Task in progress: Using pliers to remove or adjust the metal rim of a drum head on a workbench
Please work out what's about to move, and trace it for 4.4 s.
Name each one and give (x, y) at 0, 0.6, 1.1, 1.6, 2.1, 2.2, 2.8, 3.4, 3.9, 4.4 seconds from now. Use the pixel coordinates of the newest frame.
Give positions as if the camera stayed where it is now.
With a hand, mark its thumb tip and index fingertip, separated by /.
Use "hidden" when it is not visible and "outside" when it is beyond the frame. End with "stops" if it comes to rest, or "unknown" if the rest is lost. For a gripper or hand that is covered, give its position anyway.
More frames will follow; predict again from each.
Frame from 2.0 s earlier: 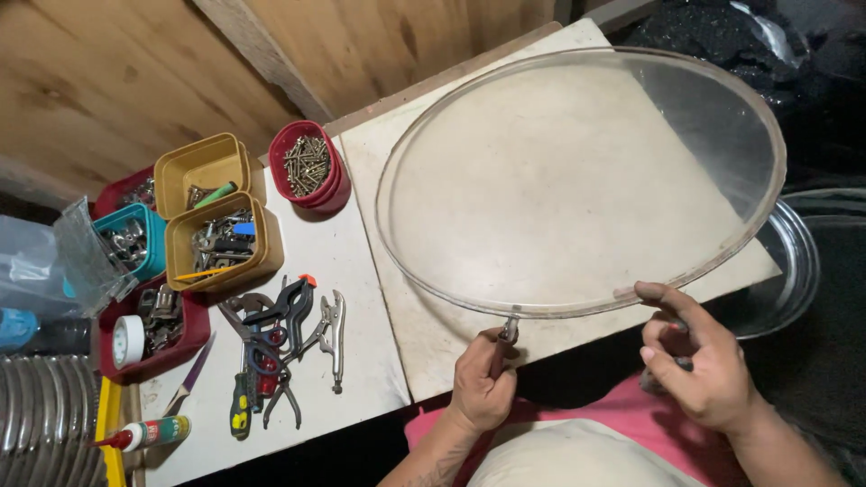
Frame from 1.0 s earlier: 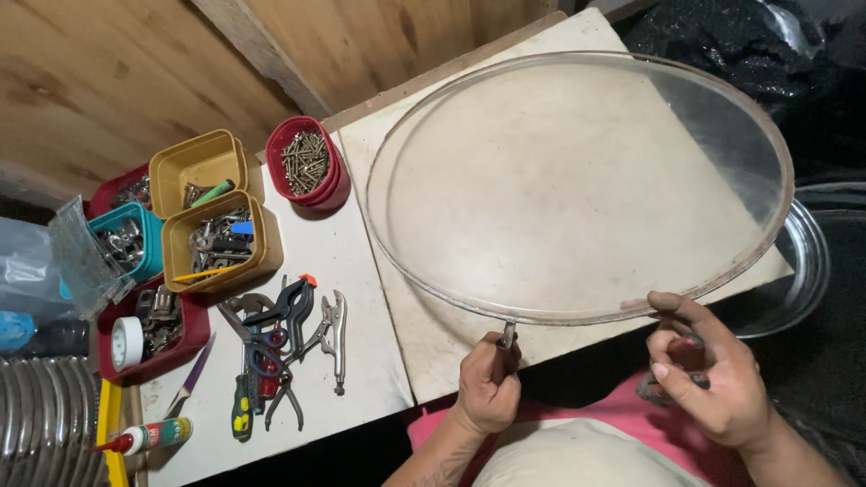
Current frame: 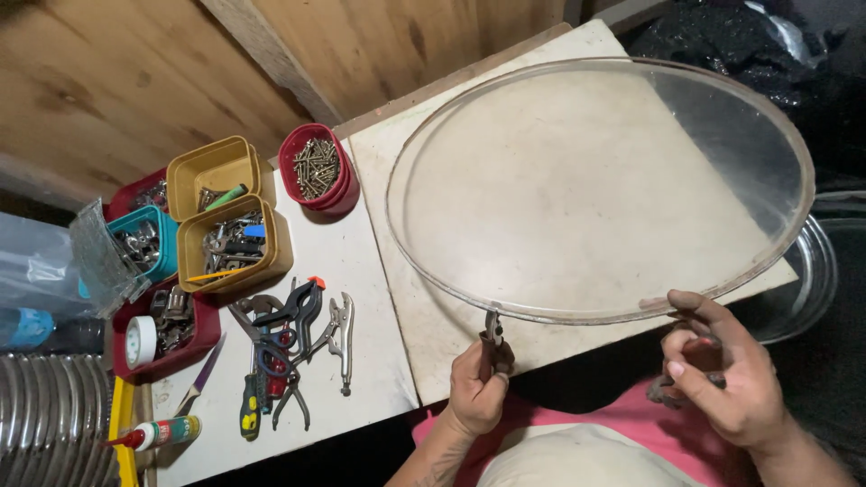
clear drum head with metal rim: (599, 189) (570, 185) (570, 185) (567, 189) (567, 189) (567, 189) (571, 178) (591, 162) (583, 202) (583, 204)
maroon-handled slip-joint pliers: (491, 342) (460, 366) (425, 311) (417, 320) stops
red and black long-nose pliers: (683, 376) (650, 374) (639, 342) (541, 346) (467, 321) (469, 315) (478, 282) (456, 261) (446, 269) (447, 271)
left hand: (497, 375)/(502, 373) (440, 397)/(438, 397) (422, 341)/(413, 321) (544, 365)/(568, 361) (481, 353)/(467, 319) (484, 346)/(462, 306) (493, 316)/(465, 275) (474, 292)/(452, 259) (462, 299)/(438, 262) (462, 298)/(436, 261)
right hand: (673, 361)/(673, 299) (631, 343)/(631, 294) (625, 352)/(622, 314) (522, 455)/(496, 426) (713, 257)/(749, 246) (730, 234)/(777, 226) (728, 208)/(740, 209) (721, 234)/(750, 215) (706, 304)/(709, 291) (704, 306)/(710, 290)

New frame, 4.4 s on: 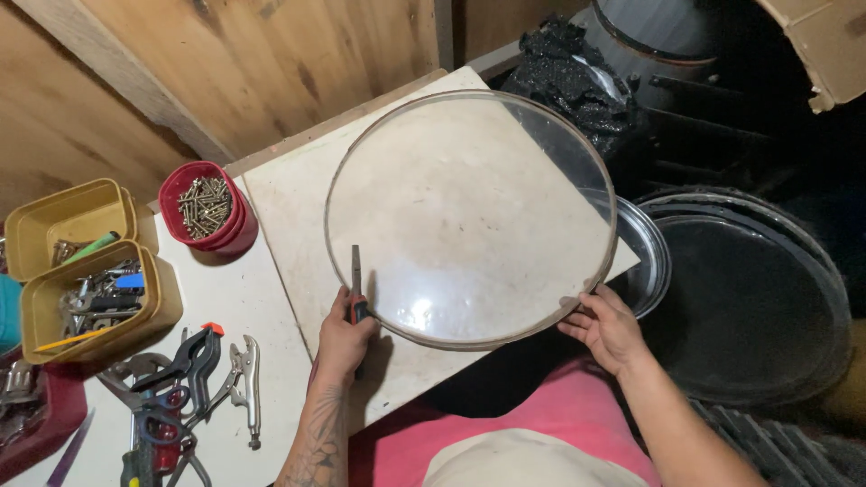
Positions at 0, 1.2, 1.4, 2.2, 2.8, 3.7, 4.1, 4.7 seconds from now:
red and black long-nose pliers: (357, 298) (402, 413) (411, 414) (431, 402) stops
left hand: (374, 321)/(345, 289) (405, 460)/(426, 426) (415, 463)/(431, 428) (431, 450)/(422, 443) (434, 446)/(432, 439) (432, 445)/(440, 436) (430, 444)/(444, 432) (438, 421)/(444, 407)
right hand: (582, 296)/(585, 283) (513, 332)/(515, 309) (512, 332)/(516, 310) (489, 341)/(504, 325) (481, 335)/(498, 330) (474, 334)/(488, 332) stops

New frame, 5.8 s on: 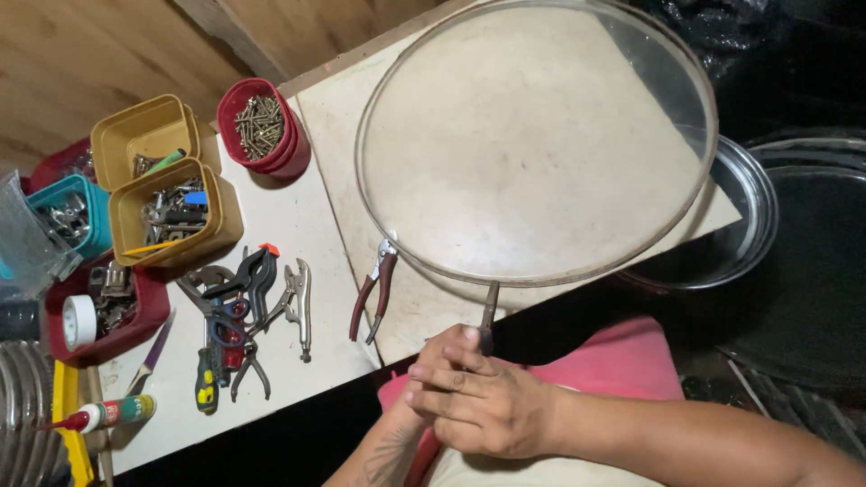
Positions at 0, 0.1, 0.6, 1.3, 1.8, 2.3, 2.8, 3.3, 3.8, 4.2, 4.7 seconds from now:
clear drum head with metal rim: (536, 141) (533, 143) (533, 143) (541, 133) (542, 132) (544, 133) (542, 131) (541, 133) (541, 134) (546, 135) (554, 132)
maroon-handled slip-joint pliers: (376, 283) (376, 283) (383, 289) (410, 311) (420, 314) (418, 311) (428, 312) (432, 315) (437, 312) (445, 312) (446, 308)
red and black long-nose pliers: (484, 341) (483, 340) (490, 339) (516, 333) (520, 333) (514, 333) (512, 333) (511, 333) stops
left hand: (473, 335)/(473, 348) (444, 319)/(442, 328) (387, 323)/(370, 308) (410, 359)/(429, 328) (416, 361)/(440, 325) (409, 355)/(424, 350) (420, 357)/(440, 339) (428, 361)/(455, 327) (438, 352)/(453, 345) (441, 352)/(462, 321) (443, 353)/(462, 318)
right hand: (442, 427)/(431, 424) (442, 426)/(446, 428) (449, 421)/(467, 430) (470, 433)/(491, 436) (470, 435)/(508, 430) (468, 428)/(491, 432) (465, 430)/(484, 434) (460, 435)/(473, 435) (457, 437)/(465, 437) stops

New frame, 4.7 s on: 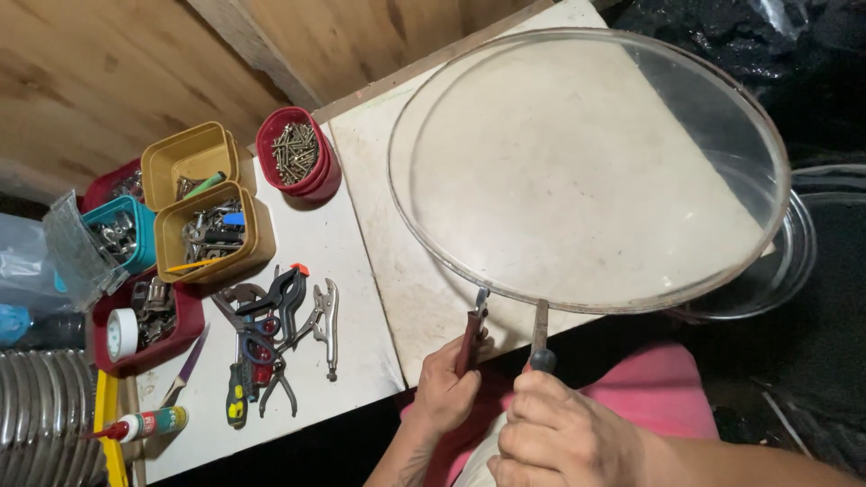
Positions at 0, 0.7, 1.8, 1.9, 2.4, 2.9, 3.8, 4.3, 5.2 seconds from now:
maroon-handled slip-joint pliers: (474, 333) (483, 335) (493, 337) (494, 336) (500, 336) (490, 338) (432, 320) (441, 326) (459, 330)
left hand: (469, 377)/(489, 343) (477, 381)/(493, 363) (483, 376)/(493, 373) (488, 379)/(489, 383) (509, 365)/(510, 359) (480, 386)/(488, 378) (435, 367)/(434, 360) (427, 369)/(438, 365) (440, 374)/(454, 369)
right hand: (492, 464)/(492, 464) (489, 463)/(491, 461) (483, 461)/(480, 458) (483, 455)/(484, 452) (483, 458)/(483, 454) (486, 446)/(487, 445) (488, 442)/(505, 452) (491, 434)/(504, 450) (495, 431)/(495, 439)

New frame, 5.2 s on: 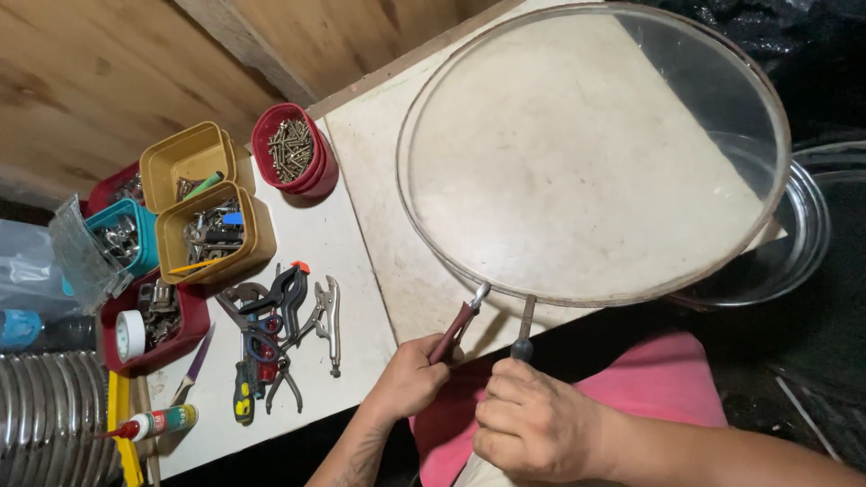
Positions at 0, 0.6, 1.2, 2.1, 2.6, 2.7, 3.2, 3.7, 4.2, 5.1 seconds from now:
maroon-handled slip-joint pliers: (459, 326) (469, 327) (483, 333) (475, 330) (487, 328) (487, 328) (489, 322) (436, 313) (439, 298) (448, 303)
red and black long-nose pliers: (522, 349) (520, 348) (521, 349) (522, 345) (549, 370) (549, 371) (551, 367) (541, 360) (557, 372) (565, 368)
left hand: (440, 371)/(455, 366) (448, 374)/(456, 371) (462, 378)/(466, 381) (459, 377)/(468, 374) (478, 362)/(492, 330) (485, 356)/(496, 325) (488, 343)/(496, 327) (449, 340)/(453, 328) (451, 325)/(457, 312) (456, 330)/(472, 306)
right hand: (490, 432)/(492, 439) (488, 429)/(488, 437) (484, 432)/(486, 435) (485, 427)/(488, 432) (534, 469)/(542, 472) (539, 461)/(537, 464) (531, 466)/(542, 469) (494, 473)/(500, 470) (544, 460)/(547, 472) (564, 469)/(563, 476)

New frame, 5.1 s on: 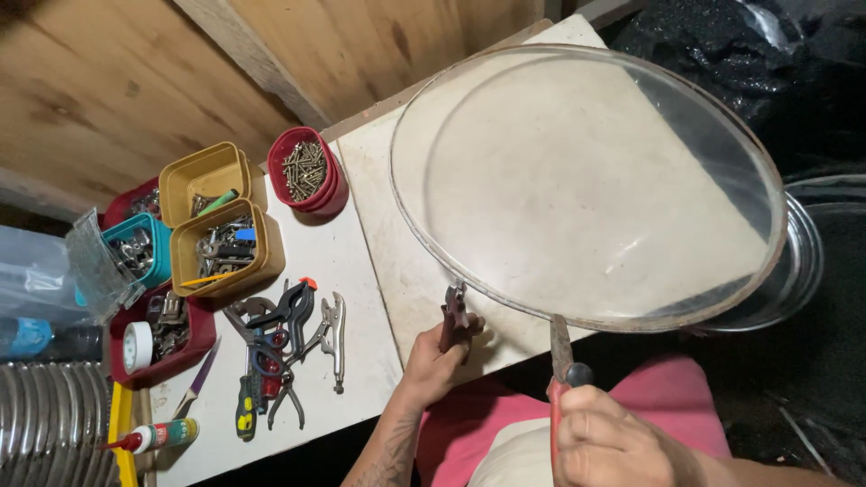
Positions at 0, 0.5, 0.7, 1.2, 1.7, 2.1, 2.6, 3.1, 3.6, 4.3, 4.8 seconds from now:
maroon-handled slip-joint pliers: (453, 317) (456, 316) (455, 316) (467, 322) (475, 319) (474, 321) (481, 327) (491, 331) (494, 338) (498, 344) (446, 333)
red and black long-nose pliers: (568, 375) (569, 378) (568, 375) (566, 375) (563, 373) (561, 370) (555, 366) (550, 370) (549, 371) (545, 371) (530, 358)
left hand: (461, 343)/(477, 320) (459, 343)/(477, 325) (455, 347)/(469, 341) (464, 352)/(480, 337) (470, 351)/(488, 323) (474, 352)/(488, 338) (474, 353)/(487, 341) (484, 360)/(493, 349) (493, 365)/(507, 347) (489, 372)/(503, 355) (446, 373)/(448, 366)
right hand: (567, 470)/(566, 481) (569, 474)/(568, 481) (571, 470)/(567, 481) (551, 469)/(564, 477) (541, 468)/(556, 472) (535, 461)/(556, 470) (515, 472)/(546, 469) (519, 463)/(545, 467) (517, 476)/(543, 483) (513, 474)/(518, 474) (496, 449)/(496, 443)

